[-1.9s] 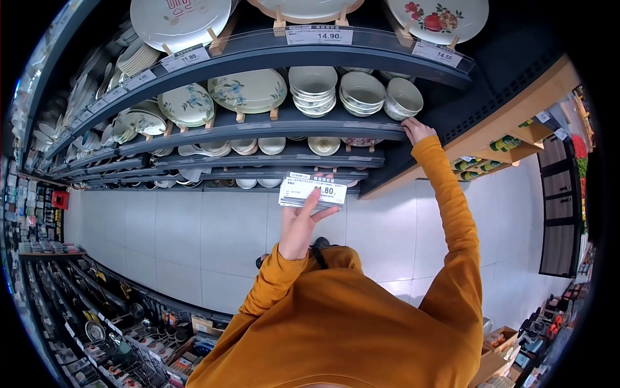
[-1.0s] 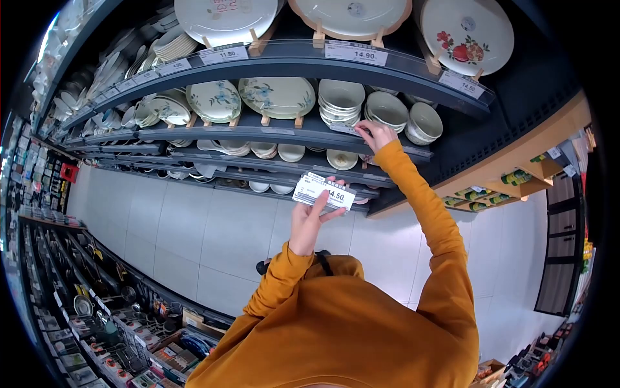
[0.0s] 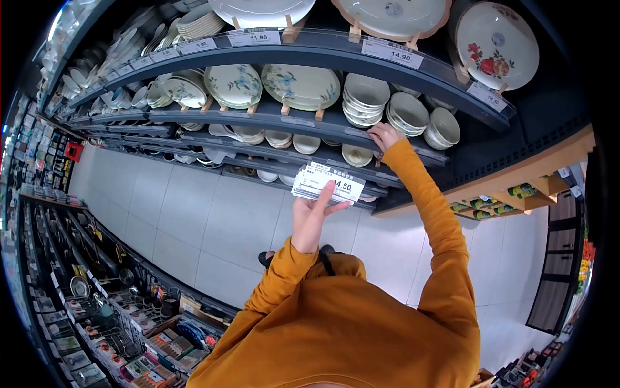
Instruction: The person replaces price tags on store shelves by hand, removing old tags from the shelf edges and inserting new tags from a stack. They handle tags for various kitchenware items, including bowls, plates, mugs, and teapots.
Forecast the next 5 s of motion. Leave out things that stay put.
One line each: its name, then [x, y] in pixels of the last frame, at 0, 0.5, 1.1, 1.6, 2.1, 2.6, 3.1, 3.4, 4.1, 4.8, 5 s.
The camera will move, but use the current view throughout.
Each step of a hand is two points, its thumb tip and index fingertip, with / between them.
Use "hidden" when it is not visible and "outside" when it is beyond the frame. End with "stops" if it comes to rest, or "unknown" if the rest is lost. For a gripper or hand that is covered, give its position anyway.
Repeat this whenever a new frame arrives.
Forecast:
stack of white price tags: [327, 187] [267, 202] [129, 255] [101, 239] [77, 229] [64, 222] [59, 196] [57, 187] [53, 179] [55, 167] [57, 166]
white price tag ending in .80: [356, 133] [342, 130] hidden hidden hidden hidden hidden hidden hidden hidden hidden
white 44.50 price tag: [328, 184] [268, 198] [129, 252] [101, 238] [78, 227] [65, 220] [59, 194] [57, 185] [48, 164] [46, 147] [47, 145]
white 6.50 price tag: hidden hidden hidden hidden hidden hidden hidden hidden [53, 179] [55, 168] [57, 166]
left hand: [330, 185]/[335, 178] [267, 198]/[274, 193] [128, 256]/[131, 248] [100, 240]/[106, 236] [78, 229]/[81, 226] [64, 221]/[67, 219] [59, 196]/[61, 194] [58, 187]/[60, 185] [52, 179]/[54, 176] [54, 167]/[57, 164] [56, 165]/[59, 163]
right hand: [372, 135]/[373, 131] [280, 207]/[288, 195] [129, 252]/[128, 241] [99, 236]/[100, 232] [75, 224]/[76, 222] [64, 218]/[65, 216] [58, 192]/[59, 189] [56, 182]/[57, 180] [48, 164]/[49, 161] [46, 148]/[47, 144] [48, 146]/[48, 143]

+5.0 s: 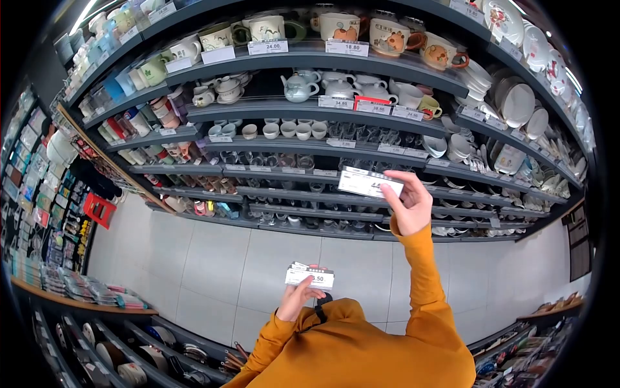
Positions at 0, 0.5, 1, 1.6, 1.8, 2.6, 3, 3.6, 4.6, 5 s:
stack of white price tags: [309, 277] [287, 270] [280, 271] [283, 268] [284, 270] [295, 271] [301, 267] [290, 256] [200, 242] [202, 247]
white 44.50 price tag: [370, 183] [330, 126] [293, 96] [292, 94] [293, 94] [296, 101] stops
white 6.50 price tag: [309, 279] [287, 272] [280, 273] [283, 270] [285, 272] [295, 273] [303, 266] [305, 196] [201, 157] [221, 171]
left hand: [309, 278]/[315, 269] [286, 271]/[293, 263] [279, 271]/[285, 262] [282, 270]/[288, 261] [284, 271]/[289, 262] [294, 270]/[300, 263] [304, 264]/[308, 263] [289, 256]/[300, 250] [198, 242]/[209, 239] [201, 247]/[211, 245]
right hand: [383, 190]/[385, 175] [340, 130]/[338, 114] [303, 93]/[301, 90] [302, 93]/[302, 90] [302, 93]/[301, 89] [303, 106]/[299, 99] [317, 265]/[318, 262] [321, 205]/[319, 211] [205, 163]/[210, 166] [225, 176]/[231, 183]

